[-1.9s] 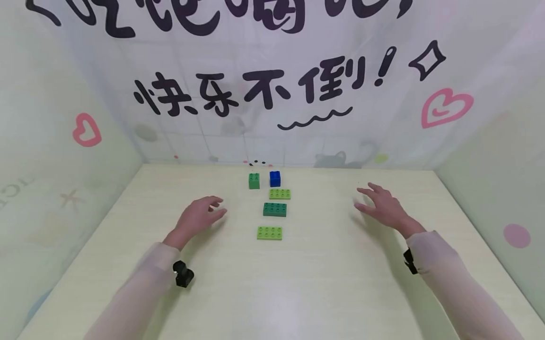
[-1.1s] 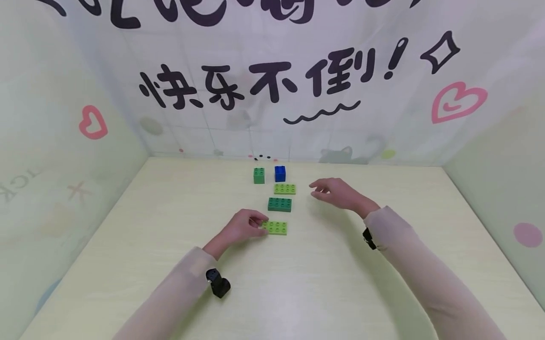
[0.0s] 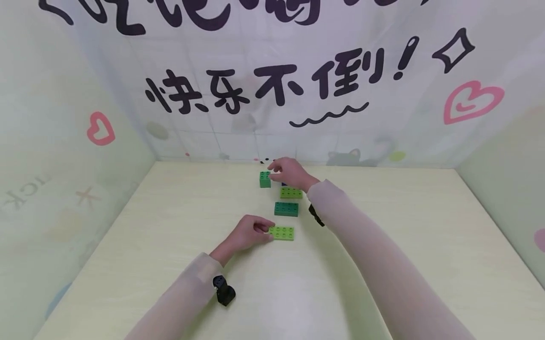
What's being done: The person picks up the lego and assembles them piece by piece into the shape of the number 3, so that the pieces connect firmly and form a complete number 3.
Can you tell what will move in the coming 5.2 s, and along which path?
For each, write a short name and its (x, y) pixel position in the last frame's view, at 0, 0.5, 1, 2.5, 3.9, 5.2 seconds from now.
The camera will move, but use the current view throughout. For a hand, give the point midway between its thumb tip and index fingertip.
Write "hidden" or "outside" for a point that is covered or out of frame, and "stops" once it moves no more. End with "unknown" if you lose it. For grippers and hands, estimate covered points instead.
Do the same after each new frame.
green square brick: (265, 179) (265, 179) (265, 179) (269, 170) (288, 198) (288, 227)
right hand: (261, 173) (260, 173) (257, 177) (261, 169) (279, 197) (280, 226)

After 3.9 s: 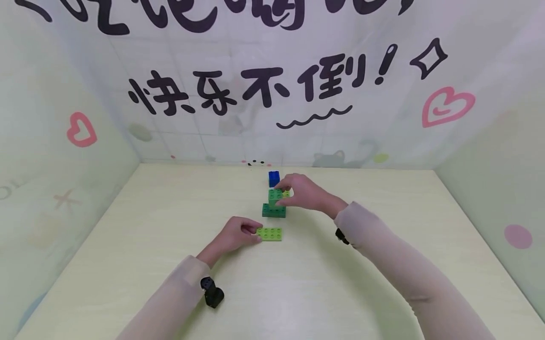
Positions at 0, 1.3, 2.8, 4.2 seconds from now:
green square brick: (275, 198) (275, 226) stops
right hand: (267, 197) (268, 226) stops

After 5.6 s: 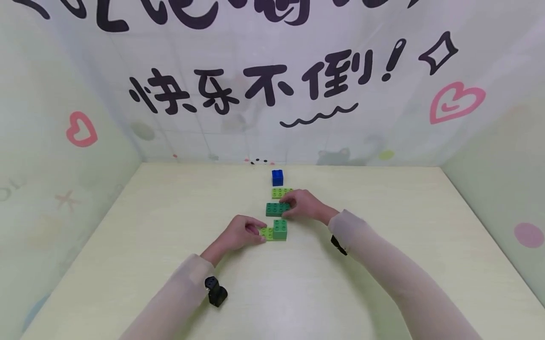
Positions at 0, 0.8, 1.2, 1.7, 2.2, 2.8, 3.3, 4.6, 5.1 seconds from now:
dark green long brick: (278, 210) (277, 206) (274, 217) (273, 232) (271, 232) (274, 220) stops
lime green flat plate: (270, 234) (269, 235) (265, 240) (267, 246) (268, 244) (271, 233) stops
left hand: (259, 233) (258, 235) (254, 239) (254, 243) (255, 240) (259, 229) stops
right hand: (273, 208) (273, 206) (271, 216) (269, 232) (268, 233) (271, 221) (272, 219) (271, 221) (277, 181)

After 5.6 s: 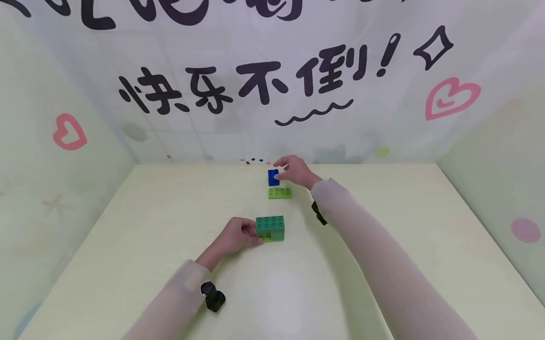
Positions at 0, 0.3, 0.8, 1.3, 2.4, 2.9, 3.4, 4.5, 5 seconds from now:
blue square brick: (273, 178) (273, 178) (273, 178) (273, 177) (274, 194) (277, 206) (277, 214) stops
right hand: (268, 171) (266, 174) (267, 175) (266, 173) (268, 191) (271, 203) (271, 212) (273, 216) (271, 217)

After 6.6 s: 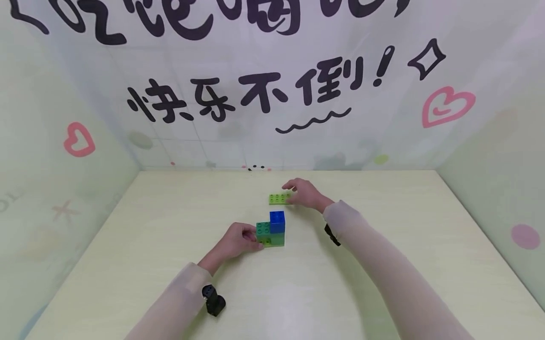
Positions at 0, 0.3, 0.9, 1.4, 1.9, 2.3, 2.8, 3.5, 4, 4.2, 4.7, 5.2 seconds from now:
lime green flat plate: (280, 198) (280, 198) (280, 199) (286, 199) (287, 195) (280, 194) (276, 201) (271, 215) stops
right hand: (276, 195) (276, 198) (276, 199) (281, 200) (282, 195) (276, 195) (271, 201) (267, 215) stops

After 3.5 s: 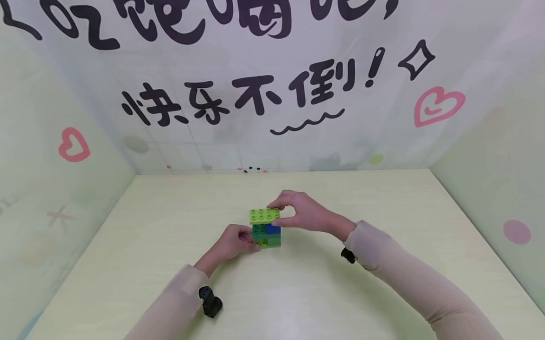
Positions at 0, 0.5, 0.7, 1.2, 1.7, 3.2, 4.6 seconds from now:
right hand: (262, 216) (263, 216) (264, 216) (262, 218) (263, 216) (281, 227) (276, 234)

